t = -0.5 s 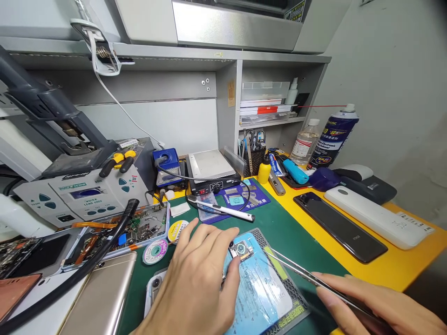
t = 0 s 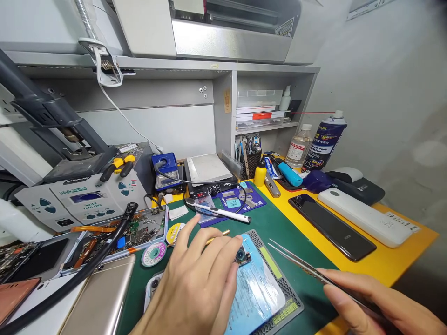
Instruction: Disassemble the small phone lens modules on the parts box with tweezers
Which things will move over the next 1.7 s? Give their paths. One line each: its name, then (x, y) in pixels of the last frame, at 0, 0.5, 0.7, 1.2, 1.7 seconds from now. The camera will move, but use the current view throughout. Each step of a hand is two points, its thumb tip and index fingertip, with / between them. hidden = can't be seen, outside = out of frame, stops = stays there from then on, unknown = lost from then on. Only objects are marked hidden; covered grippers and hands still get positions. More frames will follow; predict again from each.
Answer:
metal tweezers: hidden (321, 245) (312, 230) (320, 184) (262, 196)
left hand: (226, 262)/(244, 243) (225, 264)/(236, 238) (224, 257)/(234, 231) (226, 254)/(235, 229) (146, 261)/(154, 240)

